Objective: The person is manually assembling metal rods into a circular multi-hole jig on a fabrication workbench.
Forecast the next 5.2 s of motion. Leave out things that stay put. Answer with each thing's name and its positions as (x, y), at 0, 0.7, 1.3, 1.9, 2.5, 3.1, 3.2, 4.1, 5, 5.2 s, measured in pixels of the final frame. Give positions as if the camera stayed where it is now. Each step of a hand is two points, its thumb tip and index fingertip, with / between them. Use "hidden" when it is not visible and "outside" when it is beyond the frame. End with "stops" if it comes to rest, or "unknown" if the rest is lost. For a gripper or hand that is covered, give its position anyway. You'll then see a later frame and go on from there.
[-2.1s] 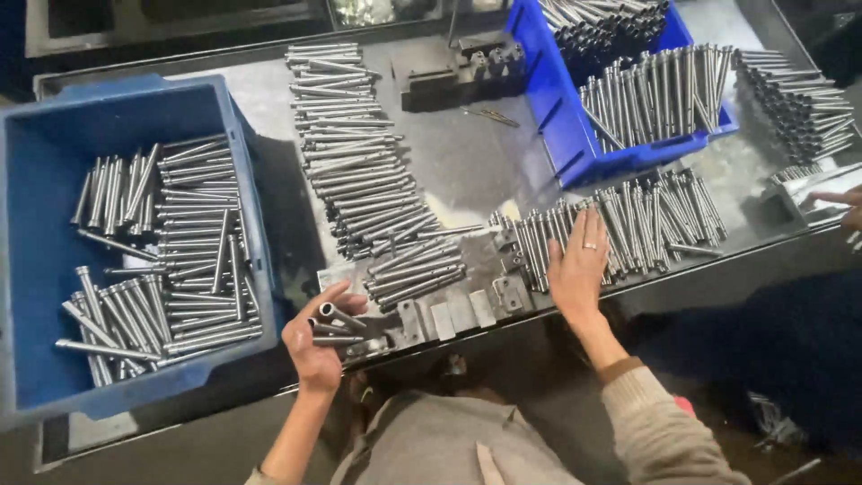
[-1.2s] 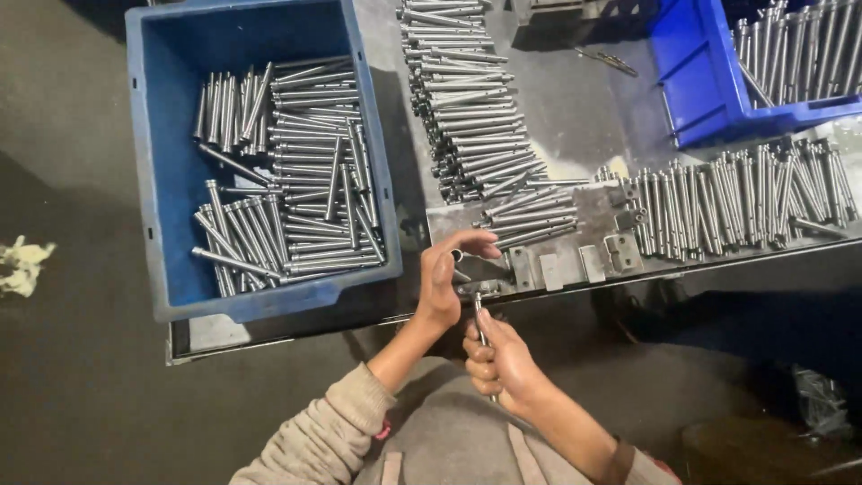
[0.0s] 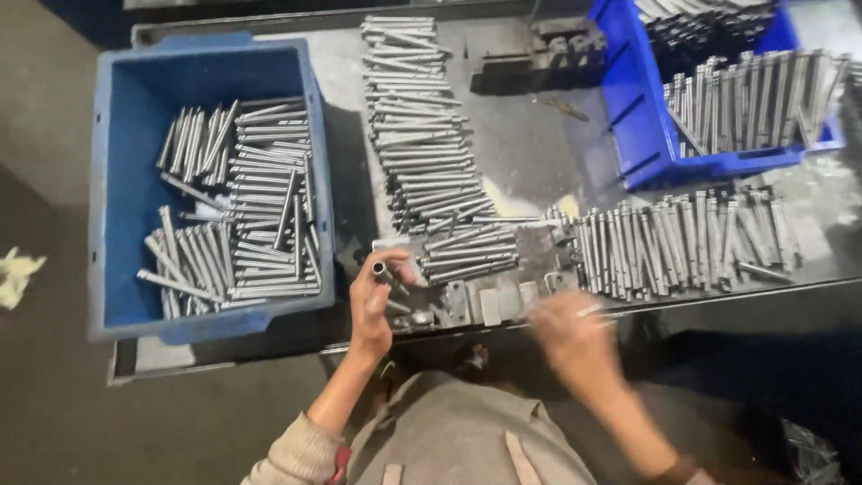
steel tube: hidden (443, 298) (415, 375) (414, 377) (415, 375) (404, 370) (402, 382) (413, 378) (403, 113) hidden
left hand: (379, 286)/(407, 256) (368, 279)/(411, 256) (364, 287)/(416, 291) (359, 287)/(418, 289) (361, 282)/(416, 286) (364, 274)/(407, 281) (361, 276)/(407, 281) (372, 273)/(417, 280) (371, 280)/(410, 286) (376, 280)/(397, 264)
right hand: (542, 320)/(540, 315) (438, 306)/(428, 322) (413, 324)/(412, 357) (410, 326)/(410, 359) (414, 338)/(409, 372) (406, 354)/(394, 360) (399, 355)/(397, 370) (412, 330)/(402, 360) (371, 142)/(371, 109) (467, 129)/(453, 128)

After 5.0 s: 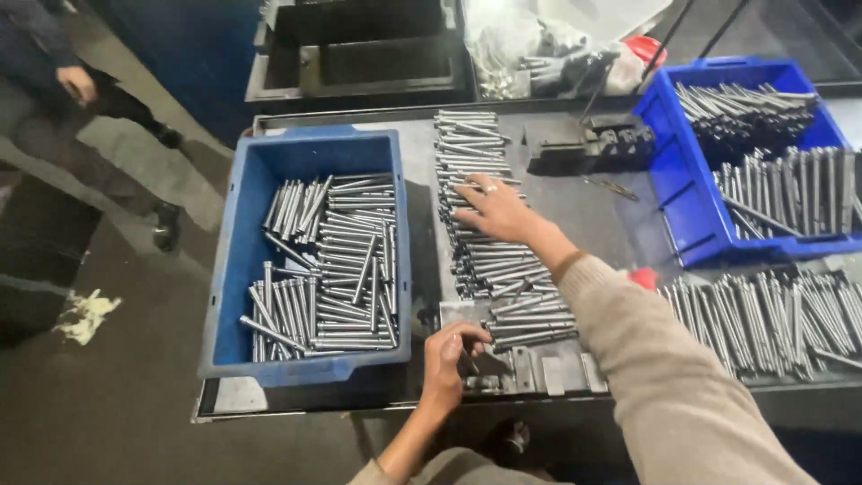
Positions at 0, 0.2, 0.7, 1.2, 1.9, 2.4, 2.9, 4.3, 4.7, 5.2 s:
steel tube: hidden hidden (487, 416) (477, 443) (564, 378) (576, 391) (573, 367) hidden hidden hidden
left hand: (459, 335)/(489, 345) (463, 335)/(478, 323) (439, 347)/(478, 324) (441, 335)/(478, 326) (450, 324)/(483, 321) (453, 320)/(474, 318) (461, 320)/(482, 322) (326, 305)/(245, 274) (330, 310)/(254, 268) (313, 307)/(252, 270)
right hand: (454, 213)/(453, 186) (549, 210)/(535, 208) (485, 405)/(472, 428) (476, 404)/(469, 435) (536, 385)/(543, 385) (547, 400)/(548, 396) (537, 372)/(539, 366) (633, 363)/(614, 318) (594, 348)/(591, 326) (572, 345)/(569, 327)

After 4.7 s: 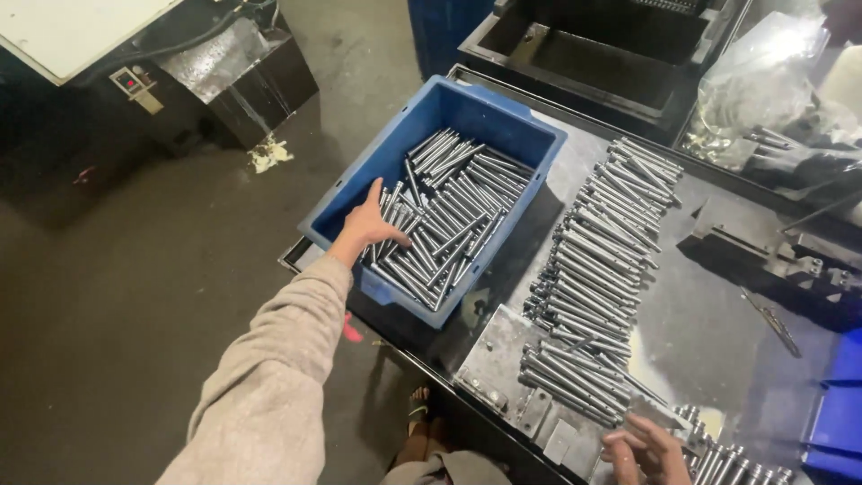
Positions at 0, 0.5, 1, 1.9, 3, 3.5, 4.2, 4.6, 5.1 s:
large bundle of steel tubes: (389, 224) (386, 216) (385, 209) (509, 296) (499, 335) (491, 329) (484, 331) (497, 337) (494, 338)
steel tube: hidden hidden hidden hidden (523, 376) (458, 436) (497, 452) (585, 445) outside
left hand: (409, 245)/(378, 178) (399, 235)/(376, 179) (397, 227)/(378, 183) (510, 344)/(519, 244) (512, 372)/(524, 323) (505, 357)/(513, 322) (496, 356)/(505, 325) (518, 370)/(518, 333) (517, 377)/(515, 333)
right hand: (614, 440)/(628, 420) (591, 418)/(601, 401) (545, 392)/(549, 384) (459, 337)/(538, 301) (509, 370)/(517, 362) (475, 411)/(449, 409) (501, 456)/(494, 434) (547, 419)/(550, 417) outside

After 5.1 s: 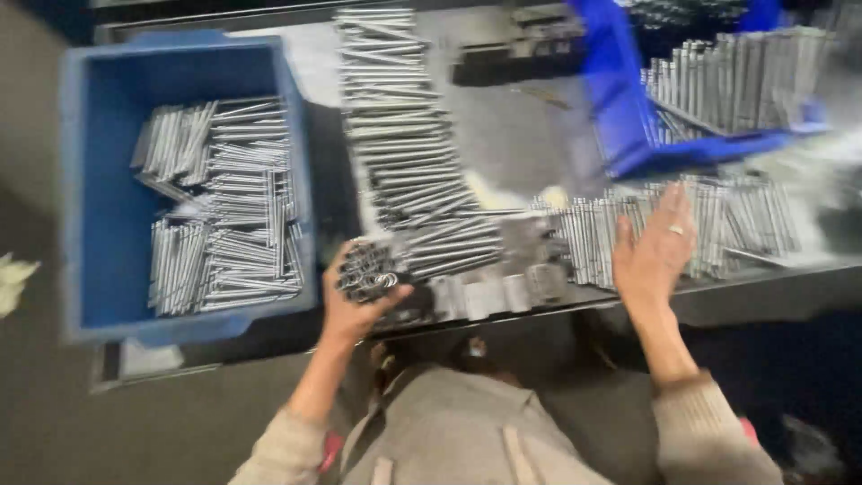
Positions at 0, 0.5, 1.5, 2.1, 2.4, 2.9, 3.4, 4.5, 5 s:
steel tube: hidden (419, 342) (466, 342) (526, 334) (630, 244) hidden hidden hidden hidden
steel tube: hidden hidden hidden hidden hidden (424, 330) (391, 376) (609, 245) hidden
left hand: (409, 287)/(382, 253) (391, 288)/(376, 252) (384, 289)/(375, 263) (395, 278)/(382, 260) (397, 280)/(381, 257) (388, 280)/(370, 258) (387, 290)/(367, 269) (415, 292)/(385, 249) (387, 280)/(373, 256)
right hand: (620, 221)/(672, 187) (414, 331)/(404, 336) (458, 342)/(450, 365) (508, 326)/(510, 317) (596, 233)/(643, 199) (422, 320)/(410, 330) (390, 335)/(378, 359) (584, 246)/(619, 214) (397, 341)/(388, 366)

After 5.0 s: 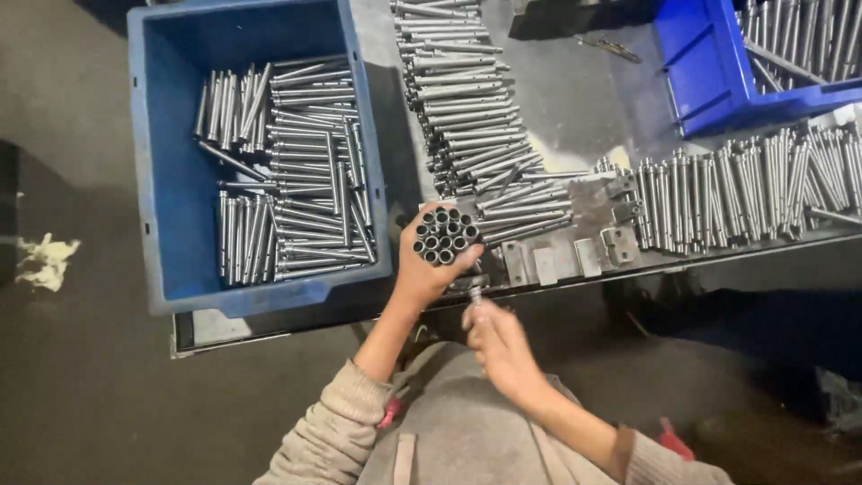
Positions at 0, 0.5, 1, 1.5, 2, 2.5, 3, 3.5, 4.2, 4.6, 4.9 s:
large bundle of steel tubes: (444, 236) (438, 237) (440, 237) (462, 245) (438, 233) (436, 240) (456, 255) (457, 240) (432, 234) (435, 238) (446, 246)
steel tube: (482, 326) (455, 341) (560, 259) hidden hidden hidden hidden hidden hidden hidden hidden
steel tube: hidden hidden hidden hidden (481, 330) (474, 339) (568, 268) (687, 245) hidden hidden hidden
steel tube: hidden hidden hidden hidden hidden hidden hidden hidden (485, 323) (474, 335) (569, 274)
left hand: (479, 244)/(460, 221) (468, 242)/(451, 224) (479, 241)/(458, 228) (510, 258)/(487, 223) (478, 241)/(460, 220) (476, 252)/(458, 231) (497, 269)/(478, 231) (502, 244)/(481, 227) (473, 239)/(458, 232) (475, 252)/(454, 231) (486, 257)/(464, 235)
right hand: (477, 307)/(468, 332) (458, 346)/(442, 337) (524, 269)/(527, 266) (621, 217)/(639, 186) (475, 297)/(460, 321) (470, 300)/(459, 325) (541, 269)/(543, 264) (655, 239)/(649, 229) (484, 307)/(473, 328) (469, 302)/(458, 326) (537, 286)/(535, 279)

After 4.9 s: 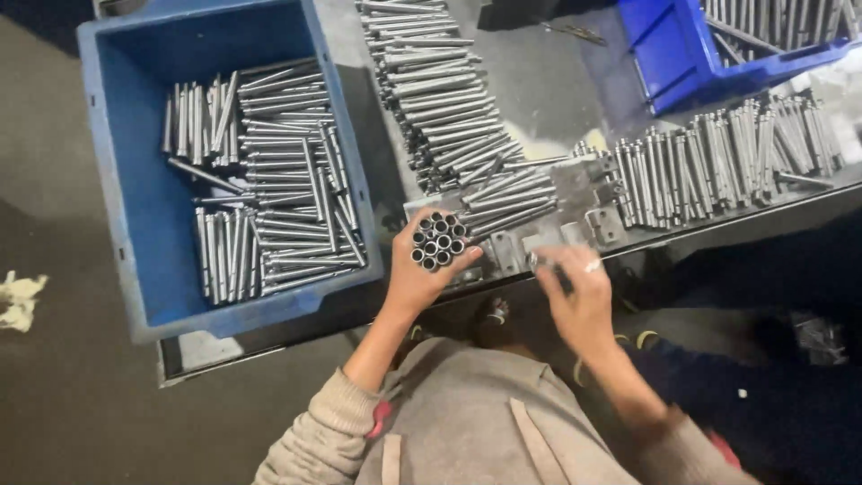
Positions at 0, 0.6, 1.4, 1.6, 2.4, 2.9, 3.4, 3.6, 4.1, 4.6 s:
steel tube: (562, 259) (688, 203) hidden hidden hidden hidden hidden hidden hidden hidden
steel tube: hidden hidden (492, 307) (469, 326) (471, 324) (451, 343) (555, 247) (562, 268) hidden hidden
left hand: (480, 249)/(456, 228) (490, 236)/(465, 225) (458, 236)/(445, 217) (458, 237)/(447, 217) (460, 246)/(449, 225) (476, 239)/(457, 216) (483, 228)/(457, 213) (477, 226)/(454, 220) (492, 234)/(466, 218) (483, 238)/(455, 225)
right hand: (531, 273)/(529, 266) (656, 191)/(657, 193) (487, 297)/(481, 318) (462, 293)/(456, 325) (466, 302)/(455, 323) (453, 346)/(453, 368) (523, 255)/(523, 253) (536, 281)/(536, 275) (651, 154)/(679, 124) (467, 302)/(455, 319)

